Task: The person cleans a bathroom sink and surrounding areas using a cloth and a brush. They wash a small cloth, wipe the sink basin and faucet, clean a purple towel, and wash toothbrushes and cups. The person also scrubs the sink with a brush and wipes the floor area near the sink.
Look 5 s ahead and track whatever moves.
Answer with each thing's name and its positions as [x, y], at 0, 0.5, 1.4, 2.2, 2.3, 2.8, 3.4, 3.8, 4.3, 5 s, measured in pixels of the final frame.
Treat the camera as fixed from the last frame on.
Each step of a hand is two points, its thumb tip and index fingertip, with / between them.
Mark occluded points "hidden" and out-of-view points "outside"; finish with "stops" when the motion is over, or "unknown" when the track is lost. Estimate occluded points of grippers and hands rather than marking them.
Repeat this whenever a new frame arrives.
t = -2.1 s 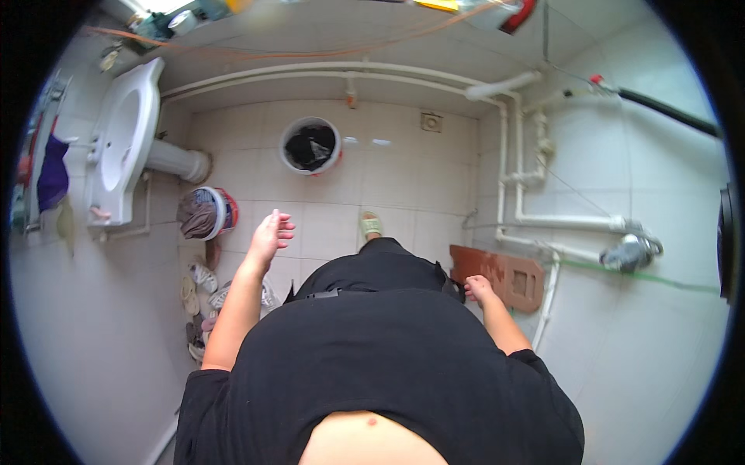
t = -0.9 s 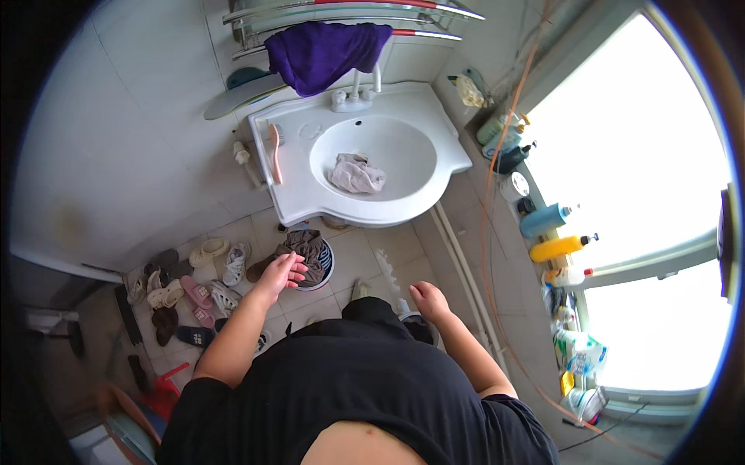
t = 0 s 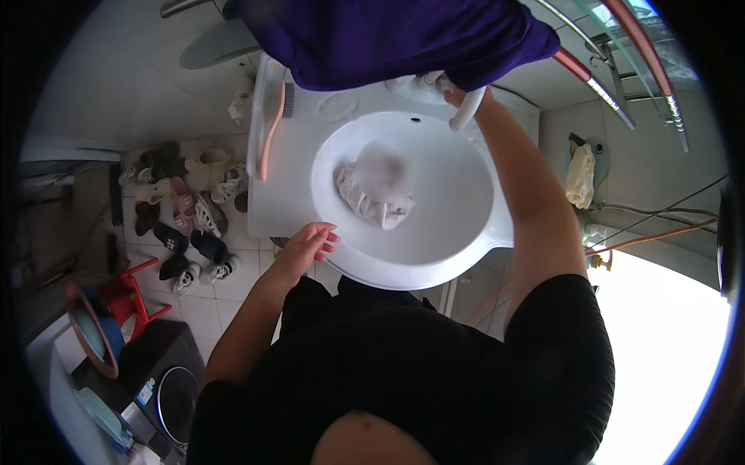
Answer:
light grey cloth: [374, 192] [369, 178] [421, 162] [427, 160] [426, 160] [429, 173] [439, 167] [428, 164] [410, 164] [392, 184]
left hand: [325, 229]/[334, 229] [374, 189]/[384, 191] [404, 151]/[399, 128] [393, 152]/[392, 114] [375, 169]/[371, 146] [392, 149]/[406, 141] [425, 165]/[418, 145] [407, 140]/[417, 148] [362, 144]/[361, 146] [332, 152]/[342, 147]
right hand: [440, 88]/[447, 73] [363, 205]/[367, 189] [410, 148]/[402, 144] [423, 156]/[418, 150] [433, 141]/[430, 137] [448, 149]/[406, 144] [449, 144]/[406, 148] [411, 163]/[418, 147] [430, 158]/[418, 162] [409, 178]/[408, 178]

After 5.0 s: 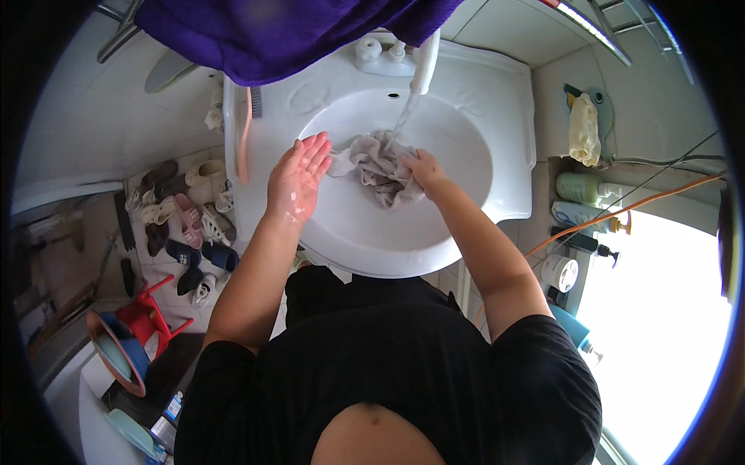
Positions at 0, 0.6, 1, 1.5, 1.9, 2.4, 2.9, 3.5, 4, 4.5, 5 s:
light grey cloth: [378, 166] [404, 151] [406, 146] [393, 149] [394, 138] [447, 96] [489, 169] [398, 156] [319, 151] [310, 81] [310, 104]
pink scrub brush: [247, 131] [247, 131] [247, 131] [247, 131] [247, 131] [247, 131] [248, 117] [222, 189] [188, 264] [183, 296] [171, 290]
left hand: [304, 144]/[315, 137] [392, 157]/[386, 131] [373, 142]/[372, 131] [358, 125]/[366, 121] [344, 140]/[345, 137] [310, 188]/[312, 177] [257, 137]/[242, 117] [230, 194]/[227, 185] [203, 266]/[200, 255] [197, 295]/[194, 286] [184, 287]/[181, 276]
right hand: [399, 157]/[399, 158] [429, 133]/[414, 117] [451, 128]/[446, 126] [437, 122]/[394, 122] [400, 103]/[418, 96] [439, 73]/[449, 60] [490, 161]/[511, 147] [408, 151]/[407, 132] [329, 124]/[346, 105] [265, 90]/[265, 83] [291, 127]/[297, 123]

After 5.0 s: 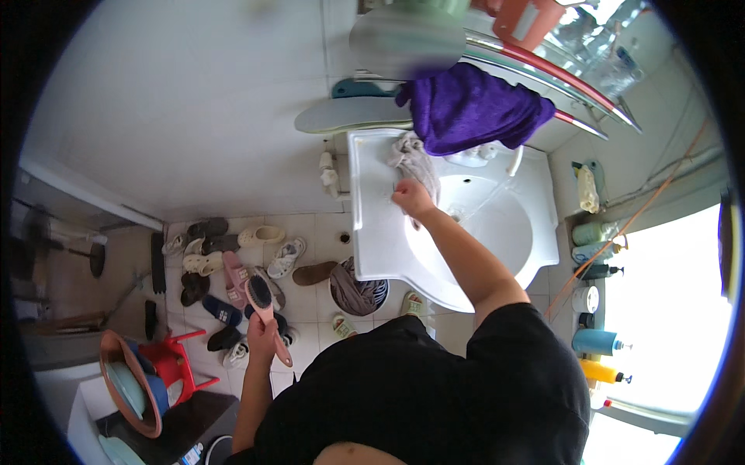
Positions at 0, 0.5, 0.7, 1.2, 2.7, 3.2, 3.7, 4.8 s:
light grey cloth: [416, 163] [416, 163] [416, 163] [416, 163] [416, 163] [423, 195] [442, 228] [407, 196]
pink scrub brush: [268, 317] [299, 290] [327, 272] [372, 263] [379, 278] [301, 339] [305, 329] [276, 333]
small white floss pick: hidden hidden [481, 216] [574, 305] hidden hidden hidden hidden
left hand: [272, 321]/[269, 311] [296, 291]/[295, 285] [320, 271]/[320, 265] [361, 260]/[363, 255] [369, 284]/[368, 280] [303, 345]/[299, 338] [307, 337]/[304, 330] [283, 340]/[284, 336]
right hand: [398, 195]/[399, 194] [466, 184]/[465, 185] [490, 224]/[491, 219] [574, 316]/[572, 317] [486, 252]/[484, 251] [437, 227]/[443, 209] [453, 224]/[460, 219] [356, 200]/[368, 181]

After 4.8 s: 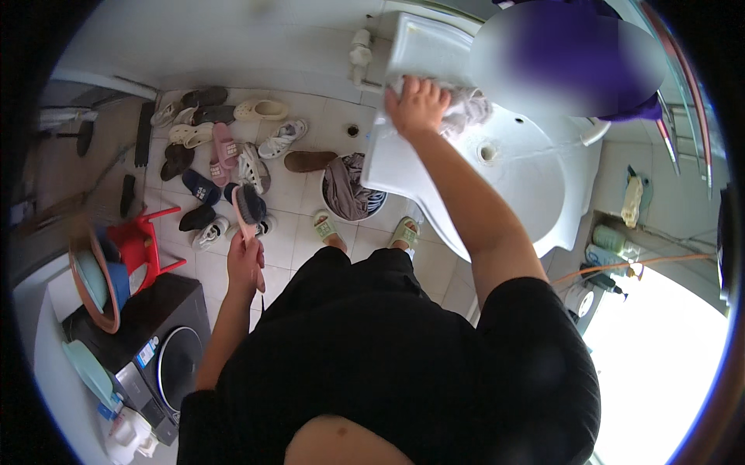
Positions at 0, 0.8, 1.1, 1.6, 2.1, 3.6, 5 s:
light grey cloth: [454, 109] [492, 217] [489, 217] [489, 216] [495, 210] [472, 168] [539, 217]
pink scrub brush: [248, 232] [261, 205] [221, 231] [219, 234] [277, 190] [396, 151] [390, 151]
left hand: [256, 239]/[258, 234] [266, 209]/[267, 198] [231, 230]/[233, 226] [232, 234]/[233, 226] [290, 190]/[295, 190] [385, 156]/[381, 153] [380, 154]/[373, 148]
right hand: [390, 92]/[410, 76] [469, 232]/[489, 209] [475, 230]/[495, 209] [480, 230]/[496, 208] [482, 224]/[488, 210] [458, 164]/[477, 156] [523, 227]/[541, 214]

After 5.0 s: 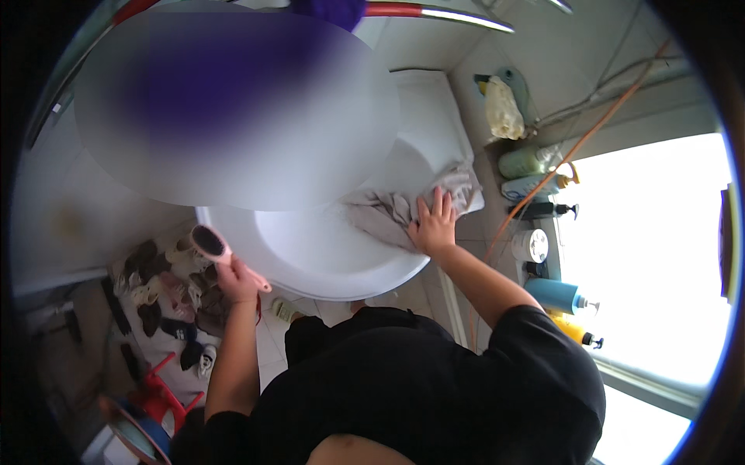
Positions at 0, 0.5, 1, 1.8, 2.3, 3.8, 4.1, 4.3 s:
light grey cloth: [413, 207] [271, 209] [263, 130] [325, 225] [347, 194] stops
pink scrub brush: [228, 257] [217, 277] [216, 357] [247, 263] [220, 238] stops
purple towel: [233, 70] [233, 70] [233, 70] [233, 70] [233, 69] [272, 279] [181, 309] [187, 329]
left hand: [235, 257]/[231, 254] [225, 272]/[231, 272] [222, 353]/[226, 353] [256, 266]/[255, 260] [220, 160]/[196, 149] [229, 298]/[196, 244] [159, 365]/[131, 309] [172, 375]/[139, 343]
right hand: [411, 225]/[423, 199] [255, 259]/[263, 218] [214, 164]/[231, 142] [371, 236]/[381, 218] [309, 63]/[325, 47] [328, 286]/[303, 274] [360, 145]/[360, 132] [349, 100]/[344, 91]

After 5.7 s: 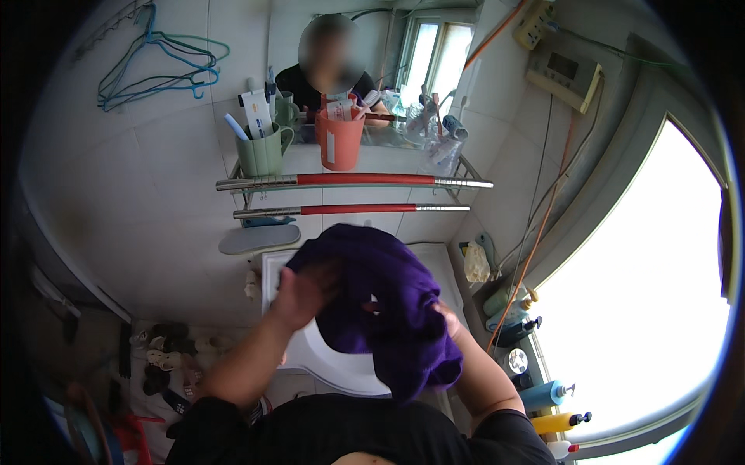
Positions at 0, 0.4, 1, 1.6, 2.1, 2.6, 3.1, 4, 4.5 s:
purple towel: [378, 302] [383, 327] [494, 334] [446, 236] [299, 246] [310, 256] [323, 235] [437, 237] [498, 241]
left hand: [275, 270]/[330, 257] [355, 334]/[368, 292] [410, 390]/[447, 343] [315, 357]/[324, 341] [256, 372]/[263, 364] [239, 362]/[245, 355] [227, 349]/[235, 340] [265, 321]/[274, 310] [353, 143]/[343, 122]
right hand: [435, 306]/[386, 293] [425, 305]/[421, 282] [508, 297]/[524, 287] [430, 216]/[433, 204] [277, 220]/[282, 220] [244, 229]/[248, 226] [300, 175]/[300, 166] [420, 201]/[418, 192] [474, 214]/[476, 204]

